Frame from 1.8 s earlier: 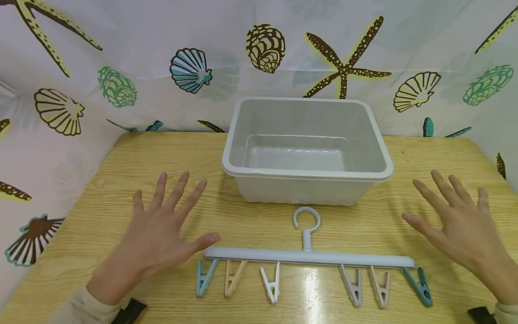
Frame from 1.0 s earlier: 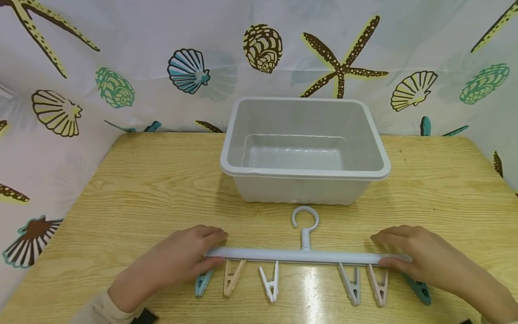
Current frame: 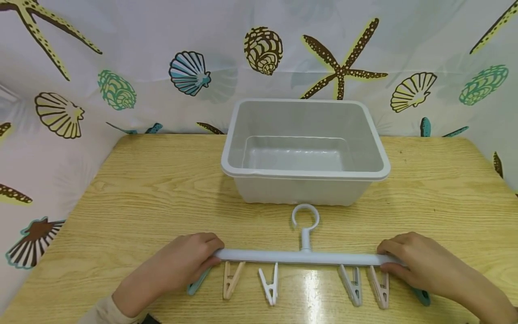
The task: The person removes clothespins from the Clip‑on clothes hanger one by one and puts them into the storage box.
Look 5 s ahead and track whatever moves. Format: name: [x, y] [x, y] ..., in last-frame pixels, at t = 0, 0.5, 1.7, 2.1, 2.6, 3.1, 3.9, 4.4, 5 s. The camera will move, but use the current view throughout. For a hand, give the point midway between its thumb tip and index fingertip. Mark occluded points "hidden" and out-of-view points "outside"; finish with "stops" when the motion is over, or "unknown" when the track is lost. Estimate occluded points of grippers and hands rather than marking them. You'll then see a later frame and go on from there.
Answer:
pale blue clip-on clothes hanger: [306, 257] [306, 254] [307, 246] [307, 238] [306, 231] [306, 219] [290, 199] [285, 191] [285, 186]
dark teal clothespin: [422, 295] [419, 294] [411, 281] [396, 265] [389, 249] [393, 236] [387, 221] [382, 214] [384, 211]
pale pink clothespin: [380, 288] [380, 287] [376, 273] [371, 261] [366, 244] [368, 231] [363, 214] [358, 207] [356, 205]
left hand: [212, 247] [208, 244] [204, 237] [203, 227] [201, 222] [197, 215] [206, 197] [243, 186] [241, 179]
right hand: [353, 252] [353, 252] [359, 248] [361, 242] [359, 225] [361, 216] [355, 197] [351, 190] [353, 186]

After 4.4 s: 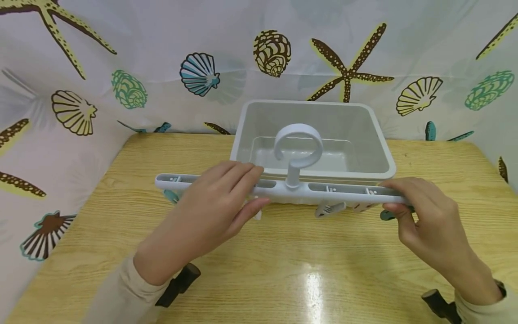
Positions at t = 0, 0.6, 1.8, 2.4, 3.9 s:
pale blue clip-on clothes hanger: [292, 190] [293, 185] [291, 185] [289, 184] [275, 180]
dark teal clothespin: [388, 214] [391, 210] [383, 208] [393, 209] [427, 205]
left hand: [253, 184] [250, 177] [248, 188] [245, 189] [230, 187]
right hand: [358, 190] [360, 186] [354, 188] [367, 190] [386, 201]

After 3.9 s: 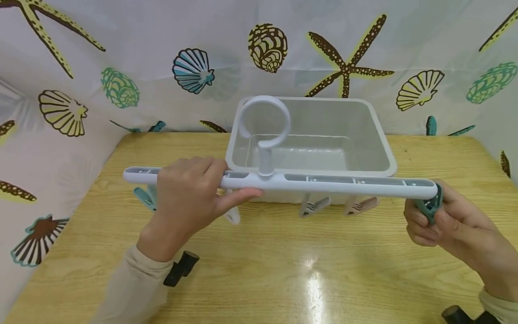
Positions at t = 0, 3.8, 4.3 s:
pale blue clip-on clothes hanger: [271, 181] [288, 188] [285, 190]
dark teal clothespin: [430, 205] hidden [417, 171]
pale pink clothespin: [360, 206] [361, 219] [357, 221]
left hand: [225, 189] [243, 195] [239, 197]

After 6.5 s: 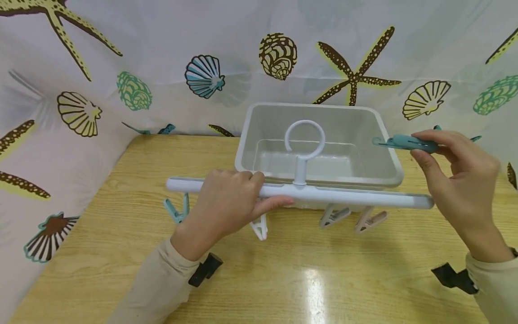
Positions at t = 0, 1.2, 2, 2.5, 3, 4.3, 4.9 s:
dark teal clothespin: [408, 143] [397, 133] [382, 136] [383, 136] [385, 136] [317, 167] [317, 167]
right hand: [386, 146] [375, 133] [361, 136] [359, 139] [357, 139] [356, 132] [369, 142]

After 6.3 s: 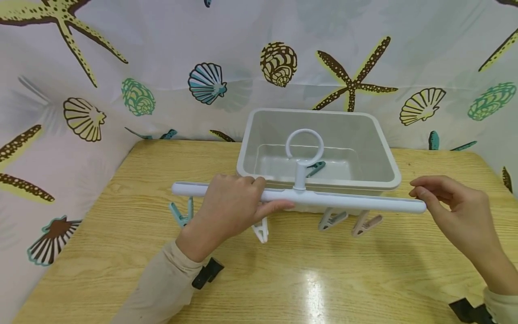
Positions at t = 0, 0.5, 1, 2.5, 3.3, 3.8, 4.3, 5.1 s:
pale pink clothespin: [365, 223] [365, 224] [366, 224] [385, 218] [410, 220] [399, 211] [398, 228] [418, 222]
left hand: [254, 201] [252, 202] [251, 201] [248, 201] [251, 210] [247, 207] [251, 210] [261, 211]
right hand: [385, 185] [365, 207] [338, 228] [363, 218] [372, 218] [364, 215] [363, 216] [372, 210]

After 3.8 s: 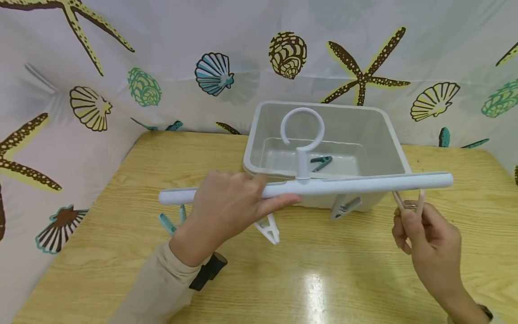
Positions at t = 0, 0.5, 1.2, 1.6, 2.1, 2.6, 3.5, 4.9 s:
pale blue clip-on clothes hanger: [303, 186] [310, 196] [317, 193] [320, 198] [323, 204] [318, 207] [311, 215] [302, 185]
pale pink clothespin: [410, 208] [409, 226] [431, 220] [411, 225] [426, 223] [429, 236] hidden [406, 226]
left hand: [256, 201] [259, 204] [269, 206] [269, 198] [269, 199] [262, 198] [262, 200] [253, 190]
right hand: [373, 211] [373, 212] [383, 207] [378, 221] [394, 232] [400, 243] unknown

